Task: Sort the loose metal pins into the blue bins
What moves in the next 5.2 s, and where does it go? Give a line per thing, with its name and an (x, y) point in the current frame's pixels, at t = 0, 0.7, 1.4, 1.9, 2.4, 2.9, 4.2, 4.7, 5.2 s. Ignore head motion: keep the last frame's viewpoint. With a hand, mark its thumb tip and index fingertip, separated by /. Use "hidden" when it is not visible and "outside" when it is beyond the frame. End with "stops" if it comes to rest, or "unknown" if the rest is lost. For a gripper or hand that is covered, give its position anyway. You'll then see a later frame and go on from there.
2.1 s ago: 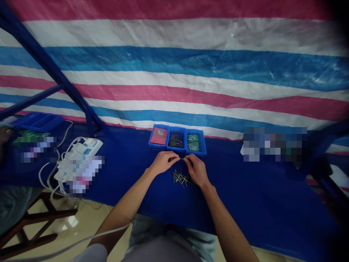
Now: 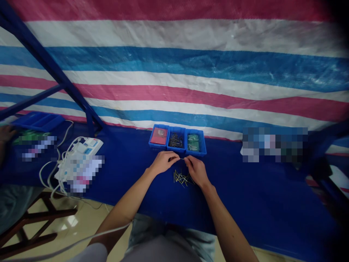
thin metal pin: (182, 159) (178, 150) (174, 146) hidden hidden hidden hidden hidden hidden
thin metal pin: hidden hidden hidden hidden (188, 175) (188, 175) (190, 164) (214, 199) (212, 199)
left hand: (180, 158)/(180, 160) (175, 151)/(175, 153) (171, 149)/(172, 147) (176, 155)/(177, 154) (176, 155)/(177, 154) (176, 155)/(177, 155) (172, 160)/(174, 158) (136, 180)/(139, 179) (135, 181)/(137, 179)
right hand: (186, 158)/(185, 165) (187, 158)/(190, 167) (186, 158)/(188, 167) (189, 169)/(187, 168) (191, 175)/(190, 175) (191, 173)/(192, 174) (193, 164)/(194, 167) (217, 205)/(220, 206) (215, 202)/(219, 205)

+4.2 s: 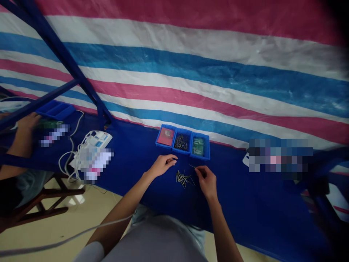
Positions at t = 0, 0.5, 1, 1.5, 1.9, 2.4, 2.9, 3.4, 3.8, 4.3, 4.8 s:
thin metal pin: (193, 167) (211, 201) (210, 200) (209, 200) (210, 201) (209, 200) (208, 200) (210, 201) (196, 177) (187, 158) (186, 157)
left hand: (177, 162)/(179, 160) (143, 177)/(145, 176) (142, 177)/(143, 175) (142, 176)/(144, 175) (142, 177)/(144, 175) (144, 177)/(145, 176) (144, 177)/(145, 175) (144, 177)/(145, 176) (170, 166)/(172, 167) (187, 159)/(188, 157) (185, 162)/(186, 161)
right hand: (196, 168)/(196, 169) (214, 206)/(216, 207) (212, 204)/(215, 206) (211, 204)/(214, 207) (211, 204)/(213, 207) (211, 204)/(213, 206) (210, 203)/(212, 206) (211, 203)/(213, 206) (199, 180)/(200, 180) (189, 158)/(188, 158) (188, 160)/(185, 158)

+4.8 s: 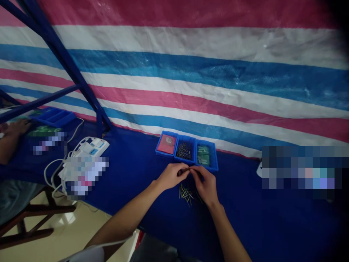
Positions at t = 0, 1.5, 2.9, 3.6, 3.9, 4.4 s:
right hand: (192, 171)/(188, 169) (193, 172)/(189, 172) (193, 172)/(189, 174) (192, 172)/(190, 172) (193, 172)/(190, 175) (193, 171)/(191, 178)

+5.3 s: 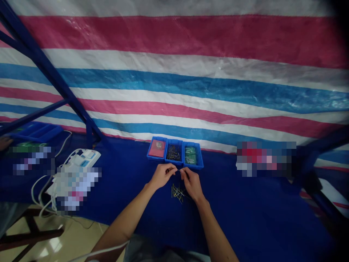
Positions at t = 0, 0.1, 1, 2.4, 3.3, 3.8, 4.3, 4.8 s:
thin metal pin: (179, 170) (179, 170) (179, 169) (170, 158) hidden hidden hidden hidden
left hand: (177, 169)/(177, 172) (178, 169)/(177, 172) (177, 169)/(177, 171) (168, 160)/(168, 161) (179, 184)/(181, 183) (179, 182)/(178, 183) stops

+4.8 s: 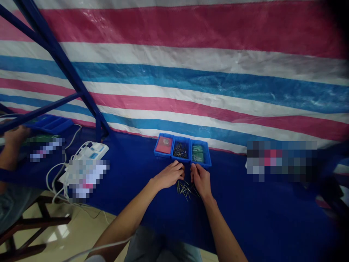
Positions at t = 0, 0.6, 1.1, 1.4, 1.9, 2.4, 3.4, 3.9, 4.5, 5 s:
left hand: (183, 178)/(182, 179) (180, 168)/(182, 170) (181, 166)/(182, 167) (183, 169)/(185, 170) (183, 168)/(184, 170) stops
right hand: (193, 165)/(191, 172) (187, 169)/(187, 172) (187, 169)/(185, 170) (187, 169)/(183, 169) (187, 169)/(184, 168) (186, 170)/(183, 167) (186, 170)/(183, 170) (186, 170)/(183, 169) (186, 170)/(182, 169) (187, 169)/(184, 172)

